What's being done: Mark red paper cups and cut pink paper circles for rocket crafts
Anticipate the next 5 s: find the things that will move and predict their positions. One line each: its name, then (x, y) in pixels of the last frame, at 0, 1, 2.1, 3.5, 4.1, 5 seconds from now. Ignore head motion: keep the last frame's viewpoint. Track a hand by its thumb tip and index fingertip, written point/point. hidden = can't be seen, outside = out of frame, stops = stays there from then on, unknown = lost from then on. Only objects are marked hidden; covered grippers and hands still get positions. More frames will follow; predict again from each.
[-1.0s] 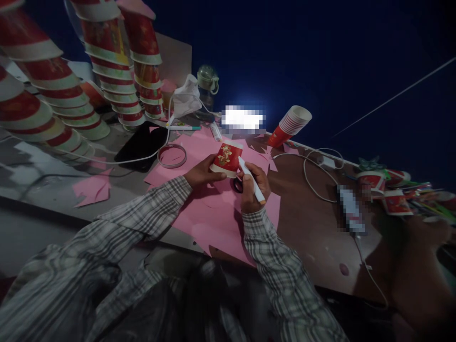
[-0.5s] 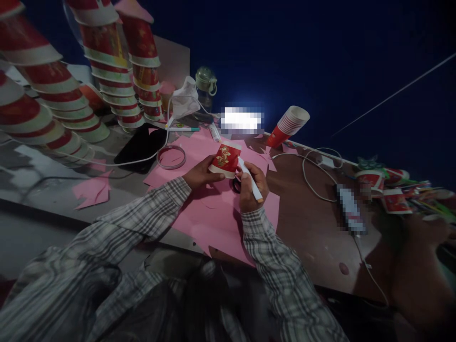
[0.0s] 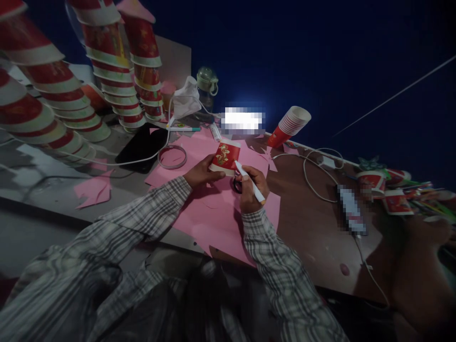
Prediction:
right hand: (243, 176)/(241, 167) (240, 174)/(240, 163) (239, 178)/(241, 167) (241, 177)/(243, 165) (242, 177)/(240, 168) (248, 176)/(250, 160)

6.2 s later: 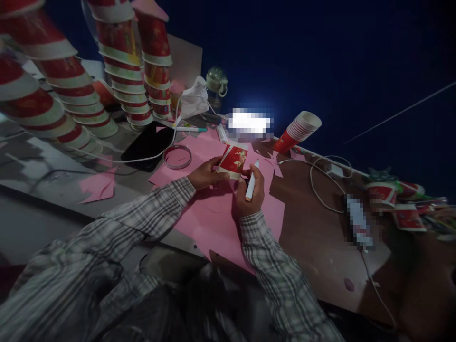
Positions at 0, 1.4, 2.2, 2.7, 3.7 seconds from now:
right hand: (241, 180)/(250, 164) (238, 187)/(241, 171) (242, 183)/(241, 170) (238, 183)/(237, 170) (246, 183)/(243, 171)

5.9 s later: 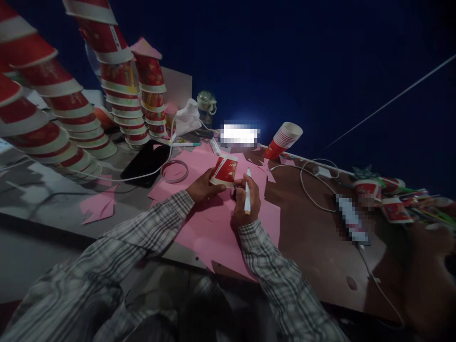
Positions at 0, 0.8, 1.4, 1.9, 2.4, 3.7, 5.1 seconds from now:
right hand: (239, 189)/(244, 175) (242, 189)/(245, 173) (238, 191)/(238, 180) (237, 192)/(236, 182) (236, 192)/(234, 182) (245, 189)/(249, 174) (234, 188)/(239, 174)

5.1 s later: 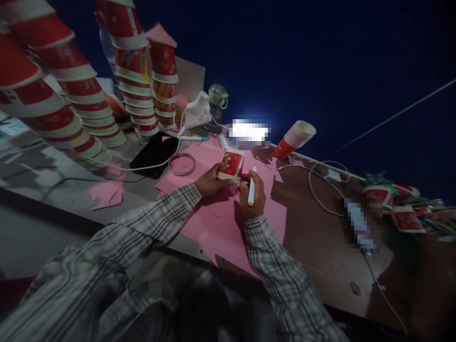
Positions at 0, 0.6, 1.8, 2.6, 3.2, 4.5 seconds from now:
red paper cup: (232, 164) (233, 164) (258, 170) (249, 169) (214, 157) (214, 157)
white marker: (252, 187) (254, 186) (265, 181) (254, 179) (265, 180) (257, 183)
left hand: (238, 183)/(231, 169) (235, 173)/(232, 171) (224, 178)/(227, 165) (228, 169)/(226, 165) (222, 171)/(224, 163) (227, 165)/(224, 164)
right hand: (242, 184)/(248, 170) (244, 183)/(251, 169) (256, 181)/(260, 168) (247, 182)/(249, 167) (255, 180)/(261, 165) (255, 180)/(249, 179)

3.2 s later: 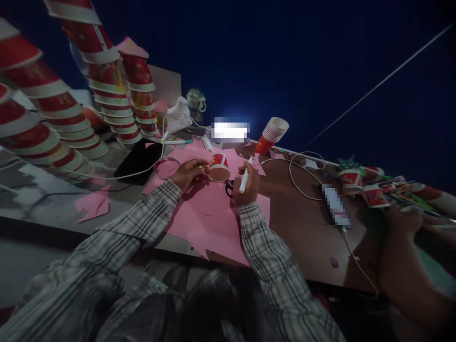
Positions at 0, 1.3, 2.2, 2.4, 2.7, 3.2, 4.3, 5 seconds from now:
red paper cup: (219, 167) (219, 167) (219, 167) (219, 167) (219, 167) (219, 167) (210, 167) (180, 159)
white marker: (246, 176) (236, 179) (234, 182) (235, 180) (234, 180) (239, 177) (227, 168) (227, 168)
yellow marker cap: (202, 169) (206, 167) (212, 171) (214, 172) (215, 176) (219, 167) (240, 172) (240, 172)
pink paper circle: (207, 199) (207, 199) (207, 199) (207, 199) (207, 199) (207, 199) (207, 199) (224, 178)
left hand: (206, 171)/(207, 164) (208, 165)/(206, 164) (215, 170)/(211, 170) (217, 171)/(213, 174) (216, 172)/(211, 180) (202, 161)/(204, 153) (203, 169)/(203, 156) (219, 180)/(217, 168)
right hand: (237, 177)/(241, 162) (234, 177)/(230, 176) (231, 178)/(227, 176) (232, 176)/(228, 175) (231, 176)/(228, 175) (235, 174)/(232, 172) (212, 194)/(213, 190) (235, 175)/(242, 169)

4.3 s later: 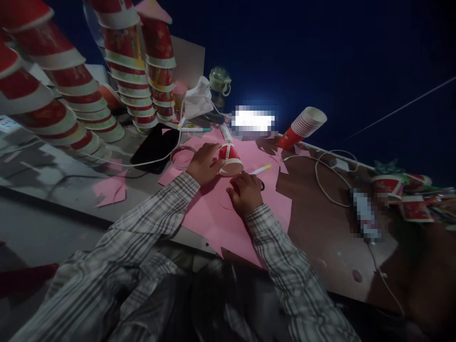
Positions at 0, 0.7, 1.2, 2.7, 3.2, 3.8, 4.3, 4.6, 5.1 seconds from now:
red paper cup: (229, 160) (201, 150) stops
pink paper circle: (227, 196) (249, 175) (232, 164) (232, 166) (227, 152) (220, 148) stops
black-handled scissors: (259, 183) (259, 183) (259, 183) (259, 167) (254, 174) (233, 184) stops
left hand: (221, 162)/(222, 147) (243, 177)/(239, 162) (234, 165)/(224, 172) (233, 167)/(225, 174) (228, 151)/(216, 161) (226, 148)/(217, 157) (226, 151)/(221, 156) (224, 152)/(220, 157) (227, 148)/(220, 156)
right hand: (228, 188)/(230, 184) (259, 172)/(265, 165) (253, 172)/(254, 172) (266, 173)/(260, 166) (260, 181)/(248, 173) (229, 194)/(230, 184) (226, 193)/(228, 184) stops

